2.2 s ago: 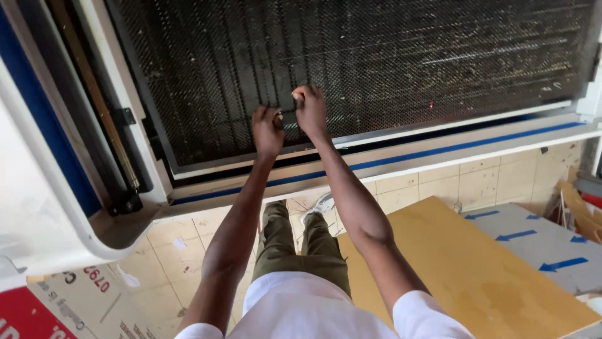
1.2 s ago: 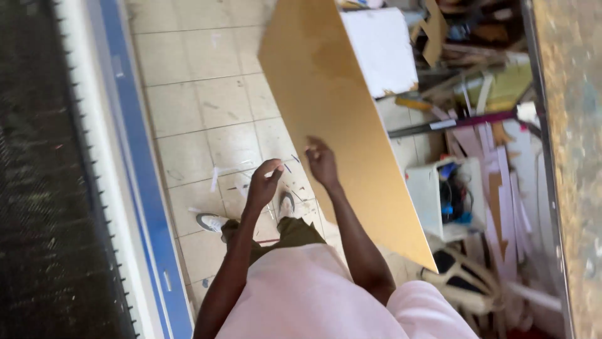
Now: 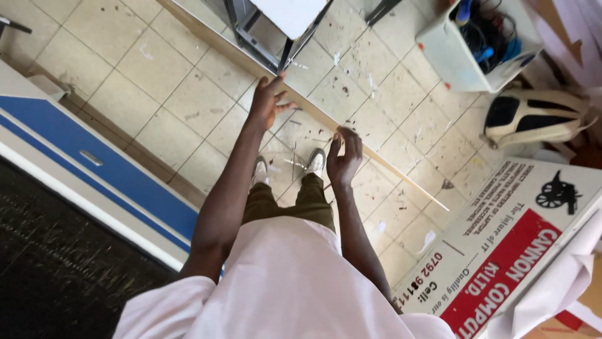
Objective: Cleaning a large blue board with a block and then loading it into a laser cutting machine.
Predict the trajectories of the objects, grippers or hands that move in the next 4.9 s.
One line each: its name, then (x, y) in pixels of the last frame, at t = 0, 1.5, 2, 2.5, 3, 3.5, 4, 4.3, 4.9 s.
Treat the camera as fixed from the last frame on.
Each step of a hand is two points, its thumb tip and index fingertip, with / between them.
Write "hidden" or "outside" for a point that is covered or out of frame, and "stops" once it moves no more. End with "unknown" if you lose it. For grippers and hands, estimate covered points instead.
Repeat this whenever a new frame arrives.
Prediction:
large blue board with tan back: (287, 92) (248, 126) (233, 160) (284, 230) (311, 322) outside (272, 331) (274, 338) outside
left hand: (285, 69)/(267, 76) (243, 135)/(234, 126) (239, 156)/(222, 140) (259, 232)/(238, 215) outside outside outside outside outside
right hand: (337, 132)/(335, 127) (306, 176)/(304, 175) (315, 192)/(313, 187) (350, 224)/(347, 215) (372, 275)/(367, 264) (357, 327)/(351, 317) (339, 294)/(334, 286) (340, 298)/(338, 291) (300, 301)/(293, 296)

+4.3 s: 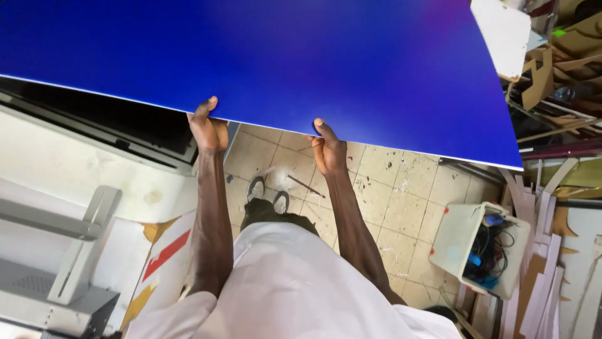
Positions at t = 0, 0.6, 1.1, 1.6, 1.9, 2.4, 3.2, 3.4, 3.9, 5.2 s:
large blue board with tan back: (277, 57) (237, 28) (241, 7) outside outside outside outside outside outside outside
left hand: (214, 99)/(195, 84) (198, 100)/(178, 89) (242, 81)/(220, 74) (274, 65)/(255, 63) (292, 76)/(271, 76) (318, 65)/(295, 68) (319, 2)/(296, 9) outside/(288, 3) outside (271, 19)/(269, 16)
right hand: (317, 127)/(324, 121) (298, 92)/(305, 80) (333, 39)/(337, 29) outside (362, 2)/outside outside outside outside outside outside

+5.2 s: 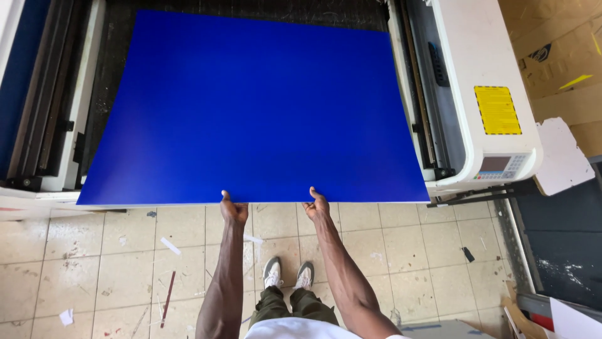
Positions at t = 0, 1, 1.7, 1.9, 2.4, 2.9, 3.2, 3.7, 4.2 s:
large blue board with tan back: (259, 108) (256, 83) (229, 85) (237, 82) (240, 75) (244, 74) (244, 68) (242, 64) (241, 69)
left hand: (220, 185)/(230, 182) (213, 158)/(220, 152) (215, 157)/(216, 162) (212, 156)/(221, 158) (213, 149)/(218, 153) (220, 150)/(224, 152) stops
right hand: (311, 185)/(314, 186) (304, 163)/(311, 165) (298, 155)/(307, 164) (293, 150)/(302, 162) (300, 160)/(305, 162) (300, 161)/(306, 166) (302, 160)/(307, 165) (300, 152)/(301, 158) (299, 150)/(299, 159)

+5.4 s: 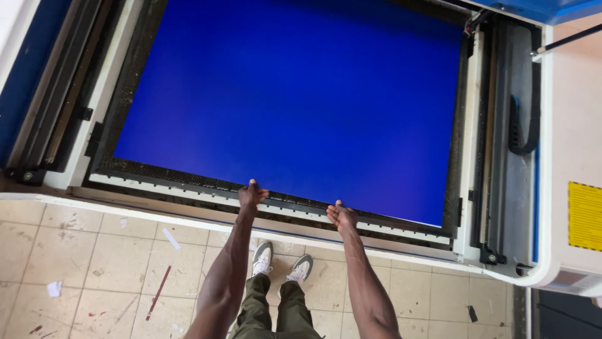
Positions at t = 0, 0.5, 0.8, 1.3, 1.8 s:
left hand: (250, 174)/(257, 184) (252, 175)/(257, 184) (255, 175)/(261, 186) (257, 177)/(265, 188) (260, 179)/(268, 192)

